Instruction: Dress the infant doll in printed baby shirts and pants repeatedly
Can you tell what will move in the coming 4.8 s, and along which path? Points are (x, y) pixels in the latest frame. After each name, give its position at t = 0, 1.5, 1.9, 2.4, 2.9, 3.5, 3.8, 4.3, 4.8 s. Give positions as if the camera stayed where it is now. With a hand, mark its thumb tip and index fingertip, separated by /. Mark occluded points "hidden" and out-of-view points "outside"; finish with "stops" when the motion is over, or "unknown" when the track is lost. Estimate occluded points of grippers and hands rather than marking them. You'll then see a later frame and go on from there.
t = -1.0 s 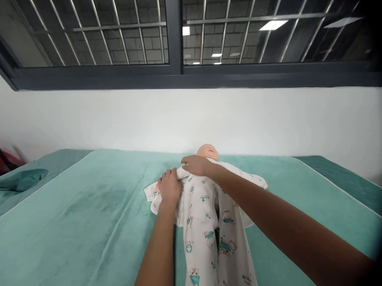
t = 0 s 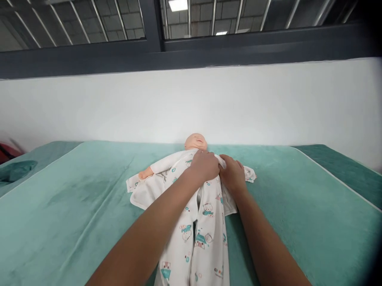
infant doll with white cloth body: (192, 163) (172, 162) (175, 165) (175, 167) (175, 193) stops
teal-print white baby shirt: (222, 181) (217, 189) (218, 194) (222, 192) stops
teal-print white baby pants: (198, 222) (198, 222) (198, 222) (183, 227) (185, 229) (188, 238) (189, 239) (189, 248) (188, 256)
left hand: (217, 167)/(215, 167) (198, 155)/(203, 151) (205, 167)/(204, 160) (168, 169)/(166, 162) (172, 170)/(169, 165) (172, 176)/(169, 179) (165, 186)/(161, 193) (159, 227)/(153, 233) (158, 275)/(151, 274)
right hand: (221, 165)/(219, 158) (237, 167)/(236, 160) (239, 158)/(239, 156) (190, 173)/(190, 163) (188, 175)/(191, 160) (190, 175)/(196, 180) (196, 182)/(206, 192) (205, 227)/(222, 242) (202, 277)/(213, 282)

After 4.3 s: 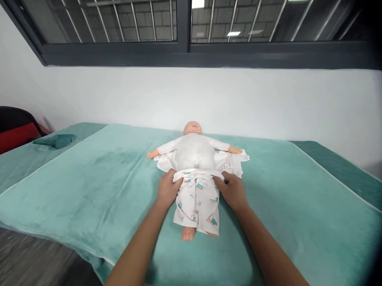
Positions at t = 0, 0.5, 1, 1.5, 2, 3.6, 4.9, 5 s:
infant doll with white cloth body: (195, 154) (195, 154) (195, 154) (195, 154) (195, 154) (195, 154) (147, 149) (145, 149)
teal-print white baby pants: (198, 200) (197, 204) (202, 209) (193, 210) (177, 239) (279, 225) (262, 218) (262, 218)
left hand: (181, 176)/(177, 180) (184, 197)/(178, 198) (192, 259)/(189, 203) (159, 195)/(178, 188) (127, 268)/(149, 237) (179, 164)/(177, 171) (126, 161)/(140, 159) (126, 160)/(136, 158)
right hand: (214, 177)/(225, 186) (213, 197)/(218, 203) (209, 243)/(214, 209) (208, 235)/(203, 223) unknown

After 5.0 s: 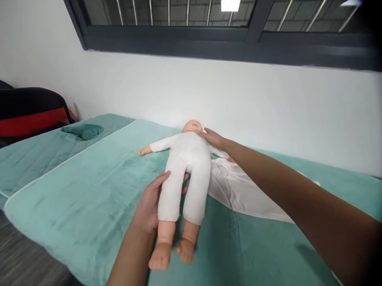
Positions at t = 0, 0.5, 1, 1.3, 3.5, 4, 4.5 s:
infant doll with white cloth body: (189, 157) (200, 156) stops
teal-print white baby shirt: (242, 191) (291, 198) hidden hidden hidden hidden hidden
left hand: (173, 173)/(180, 169) (145, 233)/(138, 219) (285, 224)/(298, 220) outside unknown
right hand: (197, 132)/(204, 129) (257, 169)/(260, 173) outside outside unknown

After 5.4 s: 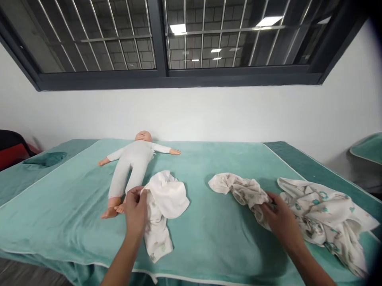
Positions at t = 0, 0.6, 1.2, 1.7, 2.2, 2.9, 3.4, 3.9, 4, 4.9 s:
beige-print cream baby shirt: (164, 208) (166, 208) (165, 208) (192, 212) (165, 223) (160, 202) (192, 247) (173, 197) (179, 190) (187, 190)
beige-print cream baby pants: (245, 195) (253, 203) (261, 211) (267, 220) (267, 220) (273, 234) (277, 242) stops
left hand: (147, 190)/(144, 188) (156, 195)/(151, 188) (151, 194)/(152, 192) (175, 195)/(179, 189) (174, 207)/(173, 204) (148, 173)/(134, 177) (175, 167)/(192, 172) (142, 156)/(159, 145) (140, 159)/(153, 147) (176, 176)/(175, 172)

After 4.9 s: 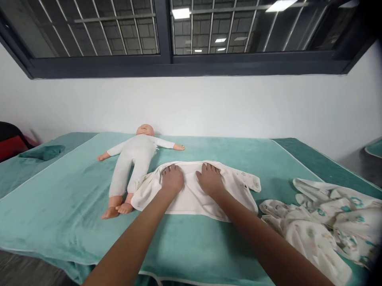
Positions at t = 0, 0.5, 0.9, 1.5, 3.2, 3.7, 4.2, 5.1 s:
beige-print cream baby shirt: (194, 189) (197, 173) (198, 174) (198, 175) (195, 182) stops
left hand: (181, 173)/(179, 169) (184, 156)/(178, 148) (188, 158)/(187, 157) (195, 174)/(191, 178) unknown
right hand: (199, 172)/(203, 165) (203, 160)/(208, 149) (202, 158)/(207, 152) (203, 160)/(206, 154) unknown

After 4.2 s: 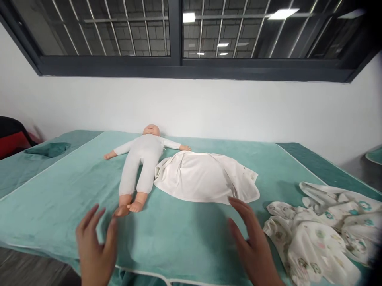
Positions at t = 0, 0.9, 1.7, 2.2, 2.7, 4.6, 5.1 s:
infant doll with white cloth body: (145, 153) (140, 154) (204, 169) (202, 172) (212, 175) (214, 173) (204, 168)
beige-print cream baby shirt: (206, 177) (206, 177) (206, 177) (206, 177) (177, 178) (182, 165) (177, 166)
right hand: (232, 219)/(230, 202) (142, 131)/(153, 129) (203, 144)/(211, 137) (173, 163)/(175, 158) (186, 157)/(189, 155) (236, 164)/(234, 167) (218, 156)/(221, 156)

